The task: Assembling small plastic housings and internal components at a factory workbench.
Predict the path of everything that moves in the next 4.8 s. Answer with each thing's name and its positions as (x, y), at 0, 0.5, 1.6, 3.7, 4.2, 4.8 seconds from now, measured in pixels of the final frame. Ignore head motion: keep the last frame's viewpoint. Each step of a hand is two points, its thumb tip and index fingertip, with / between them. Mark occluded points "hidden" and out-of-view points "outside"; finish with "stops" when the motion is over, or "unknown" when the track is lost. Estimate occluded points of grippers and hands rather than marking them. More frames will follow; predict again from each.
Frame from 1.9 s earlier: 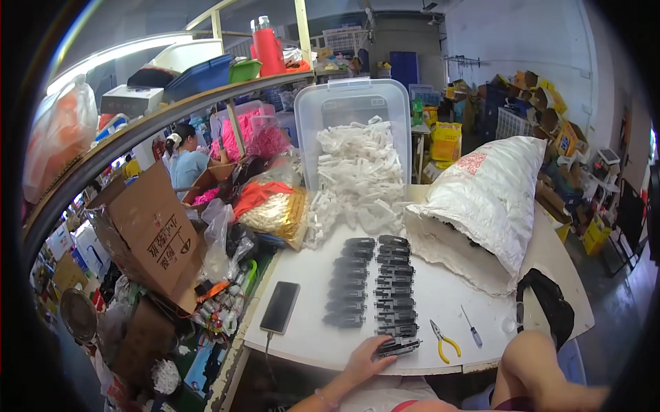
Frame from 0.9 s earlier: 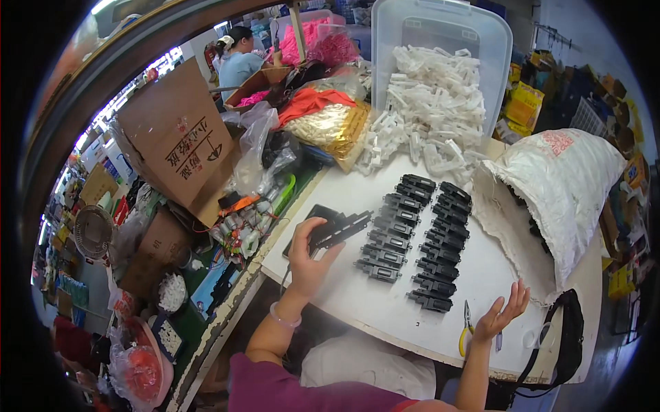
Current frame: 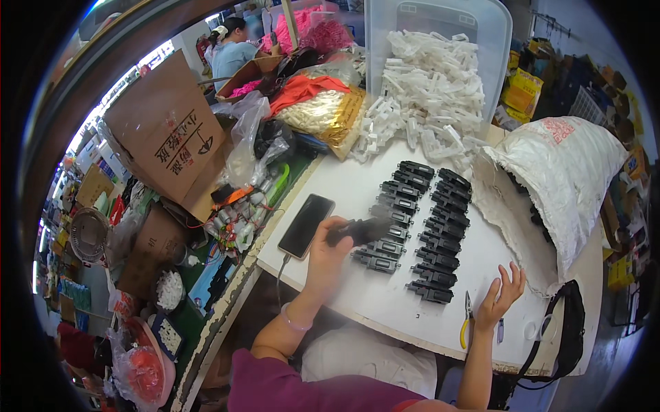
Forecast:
black gearbox housing with pink gears: (359, 231) (368, 238) (279, 62) (284, 64) stops
left hand: (357, 244)/(342, 218) (367, 262)/(345, 226) (275, 54)/(273, 64) (288, 66)/(277, 70) (290, 65)/(279, 71) (277, 67)/(279, 68)
right hand: (499, 281)/(499, 269) (498, 282)/(499, 270) (497, 298)/(501, 291) (496, 294)/(498, 289) (498, 293)/(499, 289) (403, 93)/(382, 86)

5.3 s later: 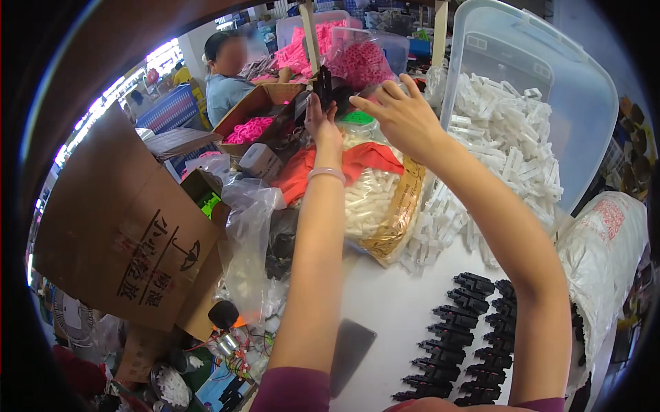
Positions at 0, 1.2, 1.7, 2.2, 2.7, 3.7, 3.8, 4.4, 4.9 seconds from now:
black gearbox housing with pink gears: (323, 88) (320, 100) (294, 93) (279, 96) hidden hidden hidden hidden hidden
left hand: (312, 94)/(313, 93) (311, 98)/(313, 99) (280, 82)/(284, 86) (267, 85)/(275, 90) (355, 55)/(364, 63) unknown
right hand: (384, 117)/(357, 98) outside outside outside outside outside outside outside (558, 317)/(558, 311)

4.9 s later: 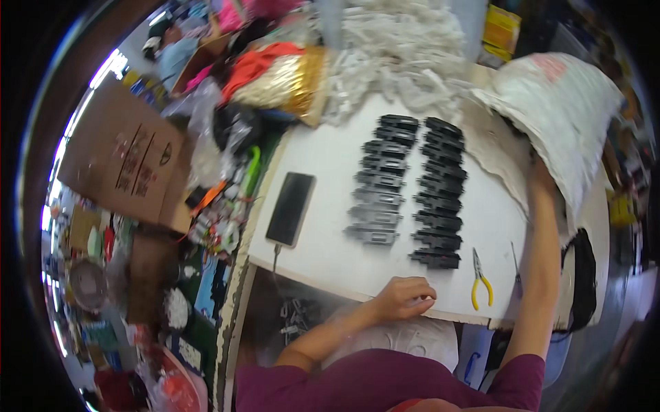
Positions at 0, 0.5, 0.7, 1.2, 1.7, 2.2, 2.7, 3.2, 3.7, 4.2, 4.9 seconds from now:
black gearbox housing: hidden (507, 231) (426, 291) (416, 304) (403, 286) (396, 286) (389, 286) (410, 302) (408, 303) (408, 305) (418, 288)
small screwdriver: (517, 272) (517, 272) (517, 272) (517, 272) (517, 272) (517, 270) (509, 291) (452, 308) (453, 311) (451, 313) (449, 324)
left hand: (428, 301)/(429, 297) (428, 300)/(431, 293) (419, 300)/(430, 282) (415, 301)/(424, 286) (413, 295)/(411, 262) (375, 288)/(406, 279) (374, 303)/(393, 274) (406, 303)/(415, 286) (406, 296)/(415, 284) (409, 319)/(414, 282) (420, 304)/(421, 262)
right hand: (524, 164)/(523, 159) (521, 241)/(524, 223) (433, 334)/(419, 331) unknown

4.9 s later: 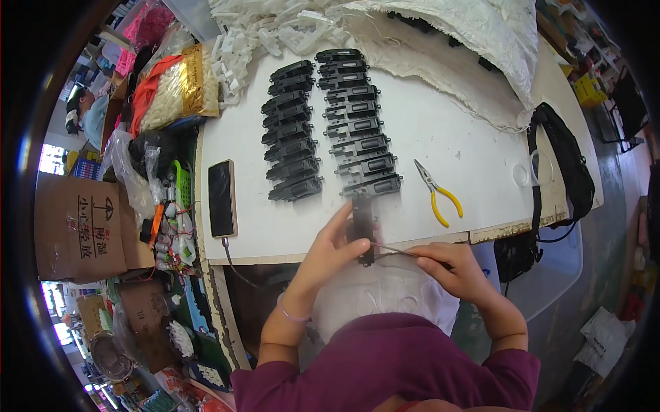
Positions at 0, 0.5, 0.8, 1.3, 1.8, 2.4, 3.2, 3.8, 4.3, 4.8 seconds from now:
black gearbox housing: (363, 227) (365, 225) (365, 223) (382, 219) (365, 231) (373, 236) (382, 246) (377, 225) (369, 206) (369, 206)
small screwdriver: (409, 254) (408, 262) (404, 266) (411, 218) (420, 240) (418, 254) (423, 262) (471, 165) (479, 151) (487, 158)
left hand: (370, 243)/(359, 199) (372, 242)/(357, 194) (371, 241)/(355, 195) (390, 252)/(344, 186) (373, 251)/(370, 208) (369, 255)/(378, 212) (382, 259)/(388, 221) (371, 234)/(377, 211) (214, 146)/(175, 134) (95, 128)/(108, 125)
right hand: (420, 260)/(413, 246) (418, 268)/(409, 259) (424, 274)/(414, 263) (394, 243)/(401, 217) (421, 253)/(408, 246) (433, 255)/(414, 260) (436, 260)/(422, 270) (477, 181)/(476, 163) (484, 169)/(486, 153) (489, 174)/(494, 162)

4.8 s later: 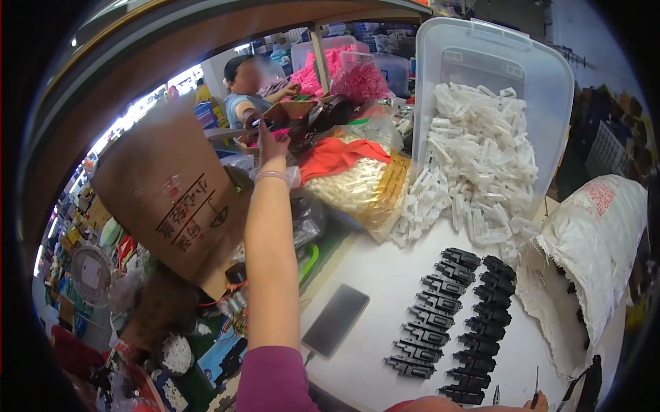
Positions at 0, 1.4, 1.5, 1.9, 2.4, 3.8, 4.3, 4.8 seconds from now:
black gearbox housing with pink gears: (264, 123) (473, 383) (483, 390) (487, 405) (463, 407) (470, 408) (458, 411) outside
black plastic housing cover: hidden hidden hidden hidden hidden (482, 408) outside outside
left hand: (259, 118)/(269, 127) (462, 365)/(488, 379) (471, 374)/(495, 385) (474, 405)/(492, 390) (456, 411)/(468, 388) (457, 411)/(473, 389) (447, 403)/(465, 402) (448, 402)/(468, 395)

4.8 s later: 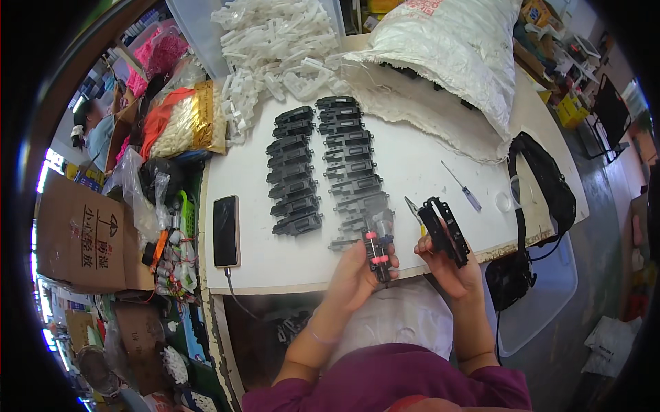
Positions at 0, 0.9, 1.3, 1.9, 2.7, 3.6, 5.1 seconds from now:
black gearbox housing with pink gears: (378, 249) (346, 246) (395, 256) (304, 269) (310, 267) (309, 268) (305, 266)
black plastic housing cover: (444, 231) (562, 251) hidden hidden hidden hidden hidden
translucent white housing cover: hidden hidden hidden hidden hidden (333, 70) (306, 262)
left hand: (355, 239)/(382, 225) (330, 231)/(357, 220) (376, 244)/(400, 253) (295, 265)/(307, 268) (300, 260)/(300, 253) (301, 282)/(290, 261) (294, 271)/(287, 254)
right hand: (450, 231)/(428, 223) (565, 263)/(569, 239) (474, 252)/(483, 220) (406, 265)/(410, 225) (346, 139)/(338, 121) (329, 86)/(326, 85) (331, 267)/(322, 252)

